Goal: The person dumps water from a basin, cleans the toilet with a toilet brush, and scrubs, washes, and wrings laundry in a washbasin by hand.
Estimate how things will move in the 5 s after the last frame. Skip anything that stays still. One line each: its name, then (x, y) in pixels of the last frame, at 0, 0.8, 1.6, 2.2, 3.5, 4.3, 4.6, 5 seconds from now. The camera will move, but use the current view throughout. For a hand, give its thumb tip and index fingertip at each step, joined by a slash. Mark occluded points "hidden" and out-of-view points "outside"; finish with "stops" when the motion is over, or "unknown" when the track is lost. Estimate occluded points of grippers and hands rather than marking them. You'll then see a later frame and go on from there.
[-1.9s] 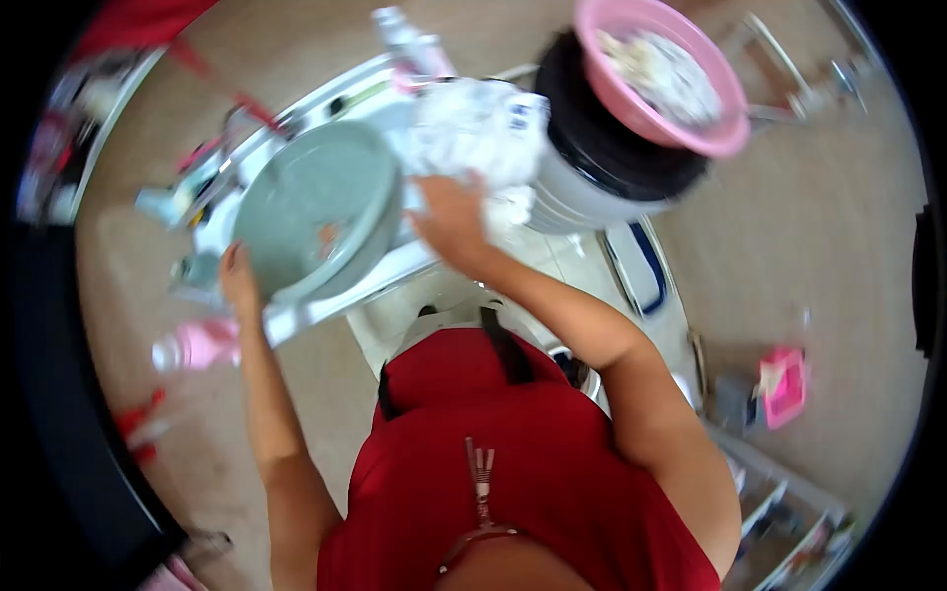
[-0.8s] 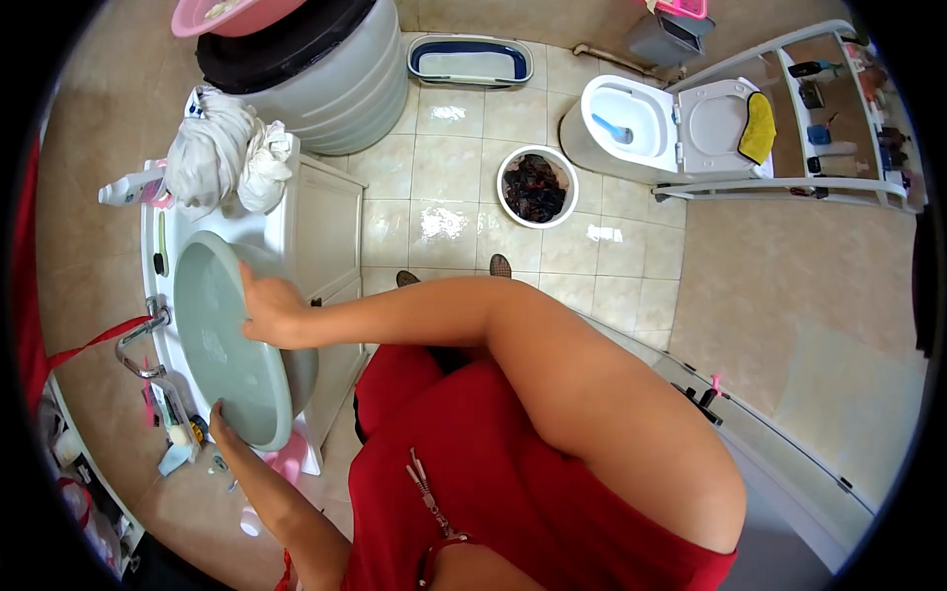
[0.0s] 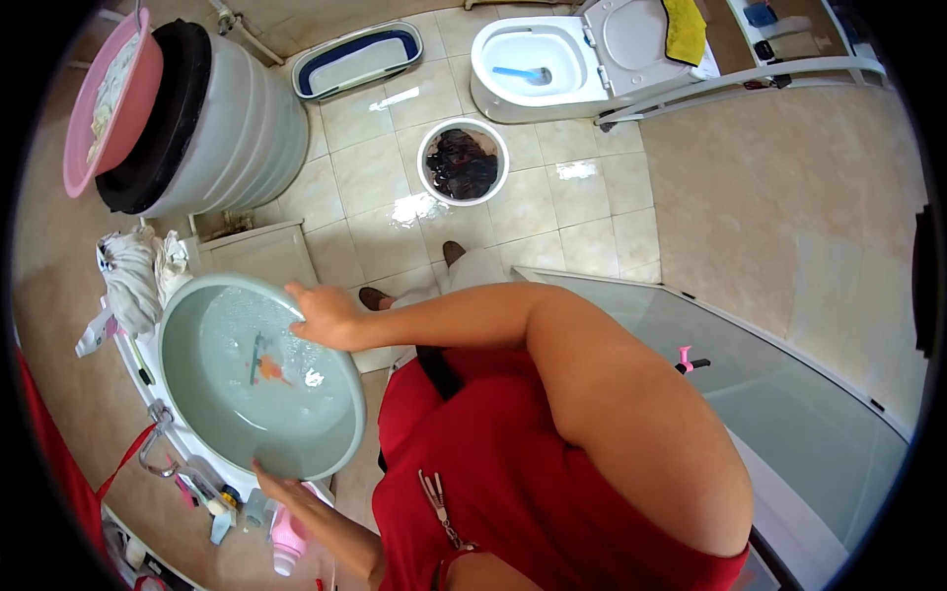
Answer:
green plastic basin: (262, 377) (481, 197) (509, 203) (436, 118) (537, 185) (384, 44) (341, 35) (328, 33)
left hand: (252, 457)/(260, 448) (465, 137)/(442, 139) (432, 196)/(431, 203) (350, 278)/(355, 277) (253, 310)/(259, 308) (199, 219)/(205, 217) (224, 109)/(230, 120) (267, 66)/(274, 90)
right hand: (301, 326)/(293, 288) (525, 254)/(521, 254) (583, 215)/(583, 220) (425, 113)/(440, 103) (589, 162)/(598, 172) (421, 43)/(421, 51) (384, 33)/(389, 47) (373, 33)/(371, 49)

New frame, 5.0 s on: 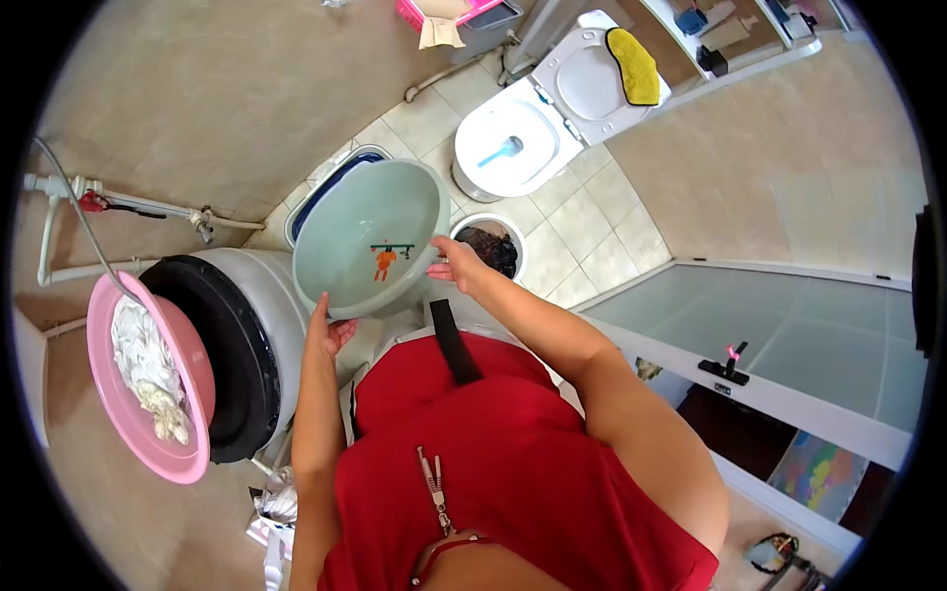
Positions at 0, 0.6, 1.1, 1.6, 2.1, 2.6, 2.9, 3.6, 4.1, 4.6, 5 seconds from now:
green plastic basin: (371, 239) (340, 230) (376, 211) (415, 193) (416, 205) (417, 186) (425, 169) (426, 168) (420, 172) (420, 182) (449, 163)
blue-handled toilet brush: (500, 152) (500, 152) (500, 152) (500, 152) (511, 149) (533, 161) (534, 160) (668, 112) (644, 46) (559, 59) (520, 94)
white toilet lid: (592, 81) (592, 81) (592, 81) (592, 81) (592, 81) (592, 81) (592, 81) (592, 81) (595, 78) (569, 79) (549, 105)
yellow cloth with dark trim: (633, 66) (633, 66) (633, 66) (633, 66) (633, 66) (633, 66) (633, 66) (633, 66) (630, 62) (586, 85) (553, 100)
left hand: (324, 291)/(337, 304) (322, 292)/(322, 298) (367, 265)/(368, 275) (404, 250)/(400, 255) (405, 260)/(403, 265) (400, 240)/(398, 246) (402, 221)/(397, 228) (403, 217)/(400, 226) (398, 224)/(394, 234) (402, 233)/(396, 243) (435, 205)/(429, 213)
right hand: (433, 238)/(430, 246) (433, 218)/(431, 223) (556, 138)/(554, 139) (481, 163)/(483, 156) (504, 168)/(511, 165) (548, 175)/(549, 179) (553, 182)/(554, 186) (659, 142)/(659, 146) (656, 73)/(658, 64) (615, 96)/(616, 86) (577, 116)/(579, 107)

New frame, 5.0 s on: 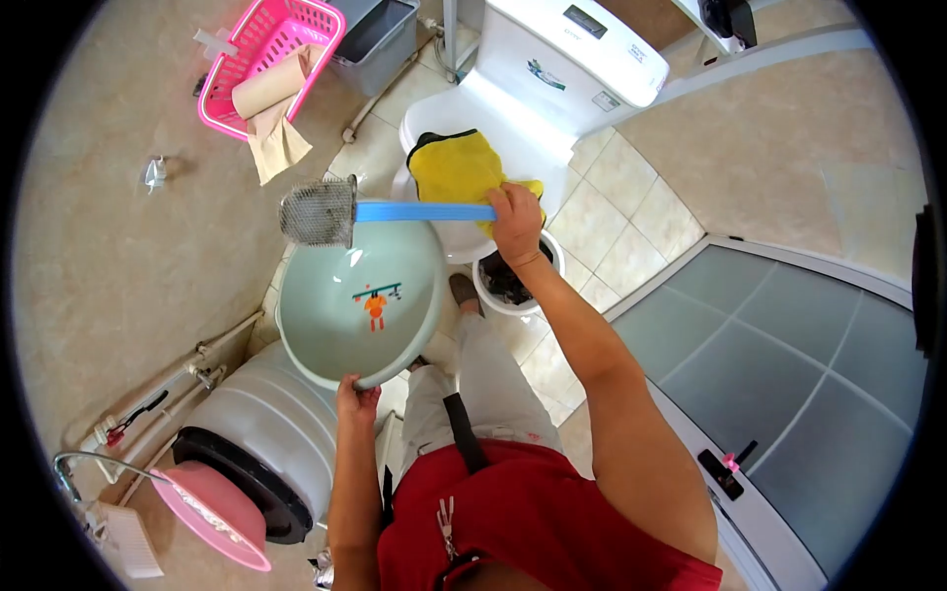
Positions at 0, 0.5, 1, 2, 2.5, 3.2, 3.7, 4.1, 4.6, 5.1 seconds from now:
green plastic basin: (361, 300) (361, 280) (369, 310) (366, 271) (429, 212) (444, 190) (444, 190) (444, 190) (444, 190) hidden
blue-handled toilet brush: (392, 211) (398, 130) (499, 83) (582, 44) (584, 30) (574, 37) (574, 37) (574, 37) (574, 37) hidden
yellow cloth with dark trim: (462, 173) (464, 192) (523, 96) (519, 115) (519, 115) (519, 115) (519, 115) hidden hidden hidden
left hand: (354, 372)/(355, 372) (345, 362)/(338, 357) (350, 371)/(334, 366) (341, 371)/(335, 365) (395, 283)/(390, 281) (327, 317)/(327, 316) (172, 475)/(171, 471) (210, 504)/(196, 503) (204, 509)/(204, 507) (232, 548)/(232, 546)
right hand: (495, 204)/(493, 191) (512, 175)/(500, 159) (571, 111)/(565, 103) (623, 101)/(625, 86) (623, 83)/(640, 69) (542, 239)/(535, 209) (506, 278)/(507, 269) (380, 329)/(377, 319) (269, 447)/(264, 437) (183, 527)/(177, 527)

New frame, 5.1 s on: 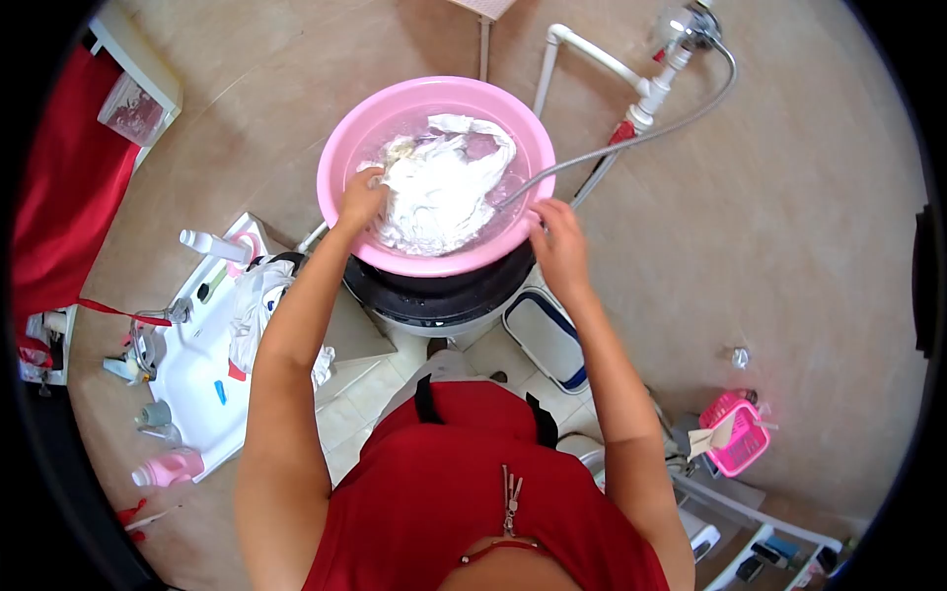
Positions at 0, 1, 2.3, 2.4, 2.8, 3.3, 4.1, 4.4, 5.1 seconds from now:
wet white garment: (440, 189) (437, 193) (444, 184) (448, 187) (453, 166) (421, 170) (444, 174) (443, 155) (428, 164)
left hand: (384, 182)/(381, 174) (430, 151)/(414, 145) (441, 216)/(427, 190) (445, 205)/(437, 201) (442, 124)/(445, 138) (391, 113)/(376, 121) (435, 178)/(422, 178) (417, 134)/(422, 140) (367, 126)/(355, 115)
right hand: (535, 226)/(536, 207) (456, 158)/(458, 162) (447, 184)/(453, 153) (450, 179)/(457, 153) (481, 158)/(470, 158) (444, 125)/(440, 131) (452, 186)/(461, 171) (452, 89)/(451, 84) (485, 56)/(483, 54)

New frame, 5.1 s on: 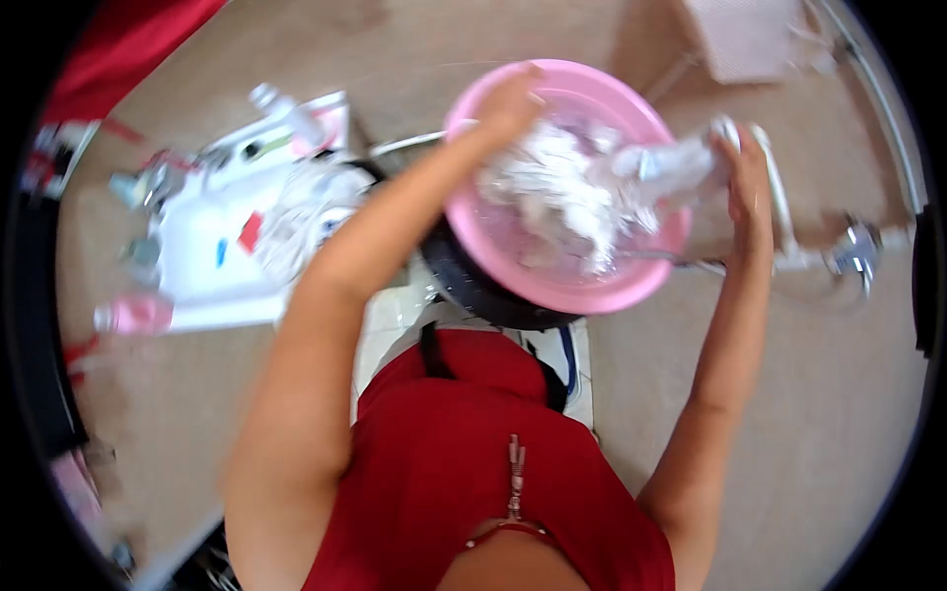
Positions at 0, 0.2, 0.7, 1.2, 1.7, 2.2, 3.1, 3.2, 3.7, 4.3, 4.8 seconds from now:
wet white garment: (589, 189) (566, 185) (566, 184) (612, 193) (609, 191) (572, 187) (620, 194) (622, 196) (587, 169) (567, 175) (578, 178)
left hand: (549, 104)/(540, 80) (546, 174)/(543, 132) (544, 202)/(564, 167) (654, 204)/(654, 194) (567, 121)/(560, 112) (543, 204)/(572, 155) (639, 184)/(628, 169) (651, 203)/(642, 191) (510, 116)/(510, 103) (552, 204)/(569, 181) (563, 184)/(556, 141)
right hand: (714, 139)/(710, 130) (623, 165)/(642, 141) (573, 196)/(589, 180) (617, 169)/(594, 159) (673, 174)/(655, 166) (591, 190)/(602, 161) (609, 173)/(583, 165) (615, 166)/(593, 157) (657, 184)/(657, 168) (580, 192)/(588, 170) (637, 147)/(634, 140)

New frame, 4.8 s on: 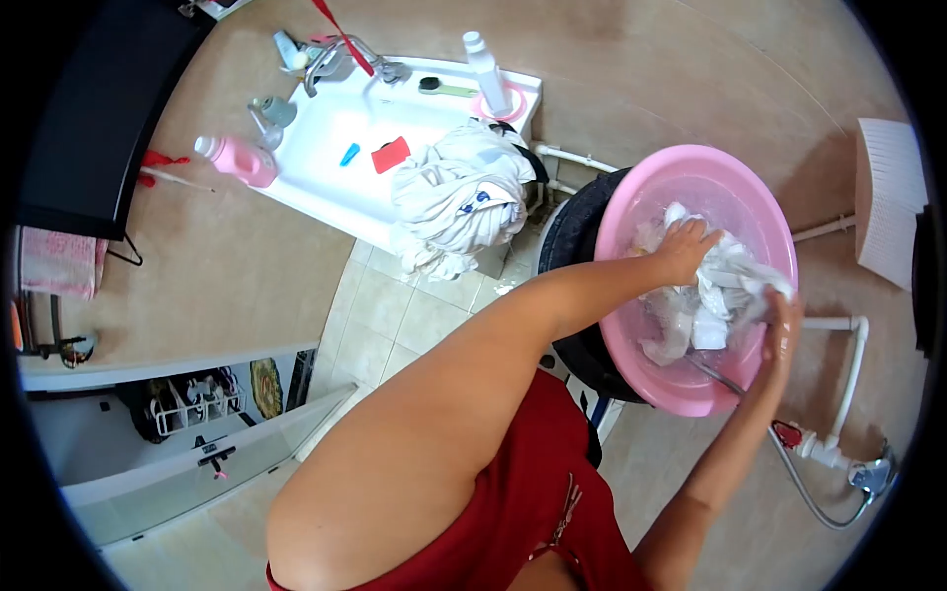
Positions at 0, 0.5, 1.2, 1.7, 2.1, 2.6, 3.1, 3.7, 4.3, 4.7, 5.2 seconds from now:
wet white garment: (713, 285) (757, 310) (708, 292) (707, 280) (702, 297) (701, 310) stops
small blue wrapper: (349, 154) (349, 154) (349, 154) (349, 154) (349, 154) (354, 155) (357, 151) (482, 525) outside hidden hidden
left hand: (696, 281)/(711, 239) (769, 235)/(766, 235) (622, 250)/(624, 233) (341, 228)/(336, 220) (330, 196)/(325, 191) (361, 173)/(361, 165) (347, 152)/(347, 149) (481, 510)/(494, 512) (498, 404)/(502, 395) (462, 362)/(464, 355) (348, 222)/(350, 216)
right hand: (774, 288)/(774, 279) (862, 286)/(866, 279) (678, 301)/(684, 291) (687, 301)/(692, 297) (696, 326)/(706, 314) (647, 336)/(671, 324) (540, 381)/(563, 374) (477, 515)/(499, 518) outside (491, 576)/(489, 573) (481, 484)/(486, 483)

